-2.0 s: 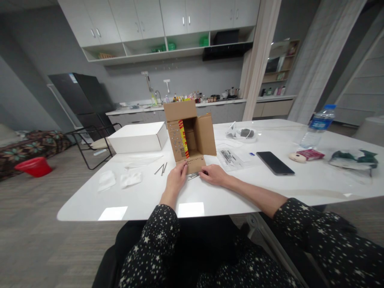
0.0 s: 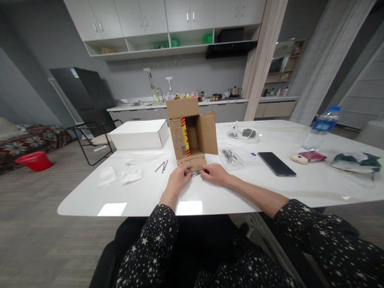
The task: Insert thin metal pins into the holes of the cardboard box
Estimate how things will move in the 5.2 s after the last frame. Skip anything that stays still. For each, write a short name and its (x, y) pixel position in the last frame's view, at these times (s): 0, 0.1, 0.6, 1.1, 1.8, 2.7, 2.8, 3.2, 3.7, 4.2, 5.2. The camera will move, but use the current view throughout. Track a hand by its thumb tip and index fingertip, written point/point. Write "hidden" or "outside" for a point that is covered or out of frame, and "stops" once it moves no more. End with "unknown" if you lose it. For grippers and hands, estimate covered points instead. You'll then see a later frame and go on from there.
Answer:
left hand: (190, 172)/(193, 167) (190, 171)/(192, 167) (189, 165)/(191, 163) (189, 166)/(190, 166) (191, 168)/(191, 168) (191, 168)/(191, 169) (191, 168)/(191, 169) (191, 168)/(191, 169) (189, 161)/(192, 160) stops

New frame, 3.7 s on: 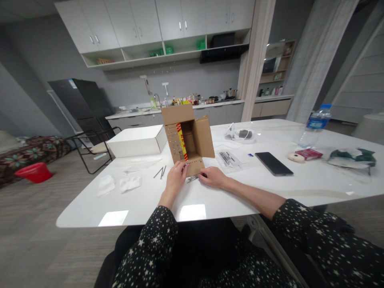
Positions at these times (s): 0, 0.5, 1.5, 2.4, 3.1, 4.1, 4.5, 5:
left hand: (187, 165)/(190, 165) (187, 164)/(189, 163) (187, 166)/(189, 165) (190, 167)/(192, 167) (192, 169)/(194, 170) (193, 170)/(197, 170) (193, 170)/(197, 171) (191, 169)/(194, 170)

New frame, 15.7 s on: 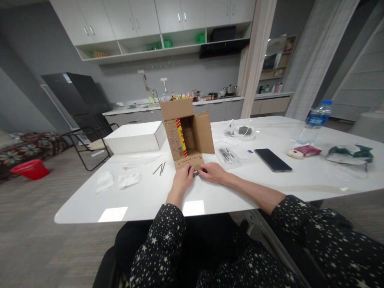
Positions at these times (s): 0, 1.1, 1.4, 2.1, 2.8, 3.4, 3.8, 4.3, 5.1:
left hand: (193, 168)/(194, 170) (194, 168)/(195, 170) (194, 169)/(195, 170) (195, 171)/(196, 173) (195, 172)/(195, 173) (193, 172)/(194, 173) (192, 175)/(191, 175) (189, 174)/(189, 175) (186, 171)/(187, 172)

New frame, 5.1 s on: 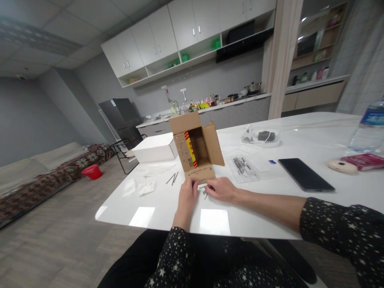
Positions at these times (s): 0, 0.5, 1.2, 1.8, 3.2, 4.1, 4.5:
thin metal pin: (202, 184) (182, 179) (184, 175) (188, 175) hidden hidden hidden
left hand: (196, 182)/(197, 183) (182, 179)/(181, 177) (184, 175)/(184, 173) (187, 175)/(187, 173) (201, 183)/(203, 183) (199, 186)/(199, 186) (199, 184)/(200, 185)

